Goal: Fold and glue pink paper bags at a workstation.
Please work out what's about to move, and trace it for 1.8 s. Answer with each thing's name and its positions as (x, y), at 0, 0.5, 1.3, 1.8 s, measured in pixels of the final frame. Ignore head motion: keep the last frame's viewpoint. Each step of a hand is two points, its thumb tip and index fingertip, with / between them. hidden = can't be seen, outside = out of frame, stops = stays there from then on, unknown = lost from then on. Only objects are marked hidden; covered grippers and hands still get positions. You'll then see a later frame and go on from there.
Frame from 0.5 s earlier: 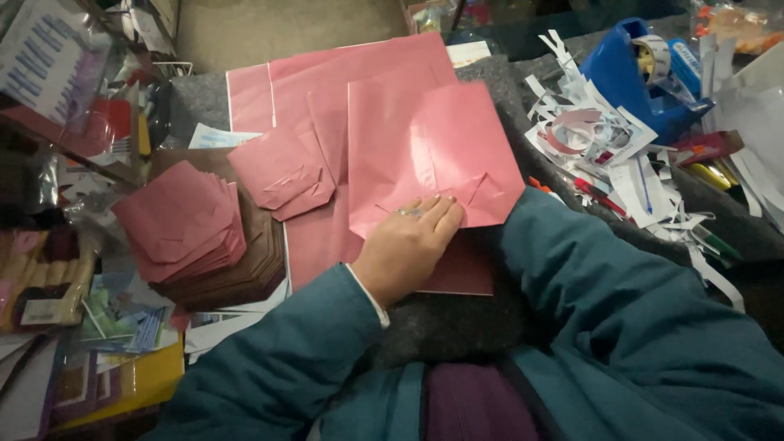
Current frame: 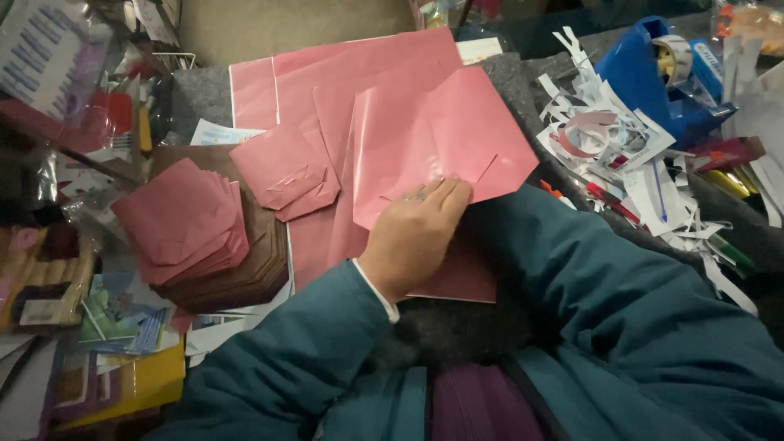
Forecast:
large pink paper bag with folded bottom: (439, 149) (442, 144) (485, 107) (500, 100)
long folded pink paper sheet: (463, 267) (358, 222) (419, 187) (417, 191)
left hand: (454, 212)/(463, 194) (486, 244)/(498, 195) (367, 85)/(377, 88) (362, 107)/(360, 67)
right hand: (462, 178)/(472, 152) (412, 140)/(431, 103) (427, 123)/(426, 78) (431, 112)/(419, 82)

